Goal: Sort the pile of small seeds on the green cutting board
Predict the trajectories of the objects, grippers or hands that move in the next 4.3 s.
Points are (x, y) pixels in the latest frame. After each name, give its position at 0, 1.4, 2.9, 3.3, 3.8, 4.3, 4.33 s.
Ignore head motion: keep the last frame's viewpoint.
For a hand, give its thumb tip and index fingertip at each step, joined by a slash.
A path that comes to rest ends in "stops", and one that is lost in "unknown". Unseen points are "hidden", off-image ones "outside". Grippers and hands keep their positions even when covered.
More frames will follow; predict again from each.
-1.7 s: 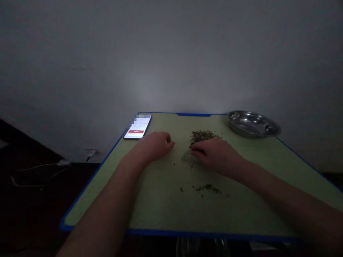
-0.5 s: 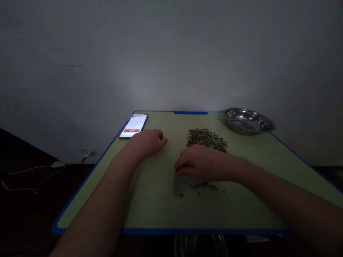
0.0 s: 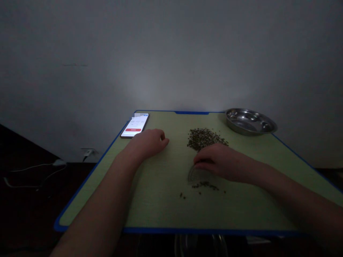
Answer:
clear plastic protractor: (200, 175) (206, 169) (206, 169) (209, 164) (214, 161) (217, 159) (218, 159)
right hand: (196, 166)/(195, 170) (202, 159)/(200, 163) (205, 160)/(207, 164) (207, 155)/(208, 159) (212, 152)/(212, 157) (214, 148)/(215, 153) (215, 148)/(215, 152)

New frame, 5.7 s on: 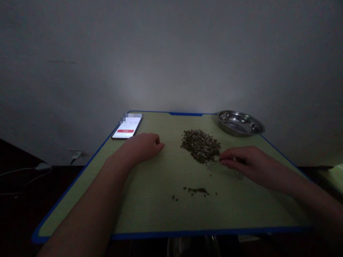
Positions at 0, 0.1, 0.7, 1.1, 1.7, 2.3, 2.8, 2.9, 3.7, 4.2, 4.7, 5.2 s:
clear plastic protractor: (225, 168) (224, 169) (207, 165) (193, 162) (206, 159) (205, 153) (204, 152) (204, 153) (211, 155) (212, 161) (214, 155) (220, 154)
large pile of small seeds: (200, 146) (200, 146) (200, 144) (197, 140) (197, 144) (195, 142) (194, 140) (193, 140) (197, 141) stops
right hand: (222, 162)/(220, 164) (221, 163)/(218, 166) (206, 159)/(205, 160) (193, 155)/(192, 157) (202, 153)/(203, 156) (201, 147)/(202, 148) (199, 145)/(201, 146) (200, 147)/(201, 149) (207, 149)/(208, 151) (207, 155)/(209, 158) (210, 150)/(209, 152) (215, 148)/(215, 152)

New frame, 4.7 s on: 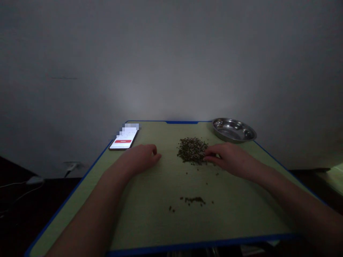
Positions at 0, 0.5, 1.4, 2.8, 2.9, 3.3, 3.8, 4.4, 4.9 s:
clear plastic protractor: (211, 163) (216, 162) (206, 174) (169, 204) (173, 205) (190, 200) (212, 179) (199, 192) (176, 209)
small cluster of green seeds: (193, 200) (193, 200) (193, 200) (193, 200) (193, 200) (199, 204) (200, 202) (200, 205) (197, 214)
right hand: (206, 158)/(206, 160) (211, 156)/(211, 160) (202, 165)/(204, 168) (164, 199)/(166, 195) (168, 200)/(169, 196) (185, 194)/(183, 193) (205, 171)/(207, 174) (193, 185)/(196, 187) (174, 204)/(175, 199)

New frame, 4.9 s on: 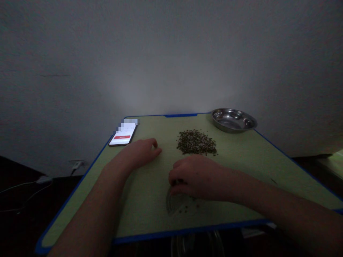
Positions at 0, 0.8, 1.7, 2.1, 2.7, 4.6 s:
clear plastic protractor: (176, 198) (203, 184) (208, 194) (206, 200) (206, 209) (231, 191)
small cluster of green seeds: (197, 202) (205, 198) (205, 207) (204, 214) (206, 224) hidden
left hand: (160, 150)/(156, 149) (161, 150)/(156, 149) (162, 149)/(159, 149) (166, 144)/(163, 147) (166, 146)/(164, 148) unknown
right hand: (173, 194)/(175, 189) (197, 178)/(198, 177) (200, 184)/(202, 186) (196, 192)/(198, 193) (194, 202)/(196, 202) (222, 179)/(226, 184)

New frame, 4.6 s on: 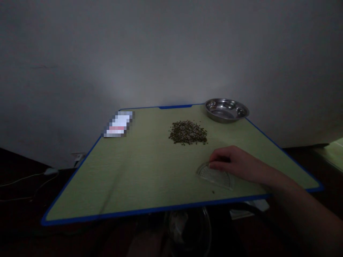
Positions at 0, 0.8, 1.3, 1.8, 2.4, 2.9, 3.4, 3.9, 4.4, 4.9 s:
clear plastic protractor: (215, 175) (213, 173) (213, 172) (209, 178) (202, 186) (204, 169) (218, 129) (211, 132) (207, 133) (203, 133)
right hand: (207, 165)/(212, 169) (208, 162)/(210, 166) (207, 163)/(210, 167) (202, 169)/(204, 172) (196, 178)/(198, 180) (202, 160)/(206, 165) (215, 122)/(214, 123) (210, 125)/(207, 128) (204, 127)/(203, 130) (201, 127)/(199, 129)

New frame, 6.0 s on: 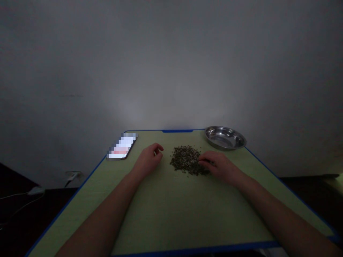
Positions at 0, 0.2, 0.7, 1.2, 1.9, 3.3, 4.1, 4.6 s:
clear plastic protractor: (204, 168) (202, 171) (205, 167) (209, 165) (215, 169) (222, 180) (225, 172) (226, 175)
left hand: (159, 153)/(163, 151) (160, 154)/(163, 152) (160, 154)/(163, 152) (160, 155)/(164, 151) (161, 156)/(165, 152) (163, 156)/(167, 154) (165, 157)/(169, 156) (166, 158)/(169, 157)
right hand: (200, 162)/(197, 164) (198, 165)/(196, 167) (201, 162)/(199, 164) (206, 159)/(205, 163) (210, 163)/(210, 167) (215, 172)/(215, 177) (218, 166)/(221, 171) (217, 167)/(220, 172)

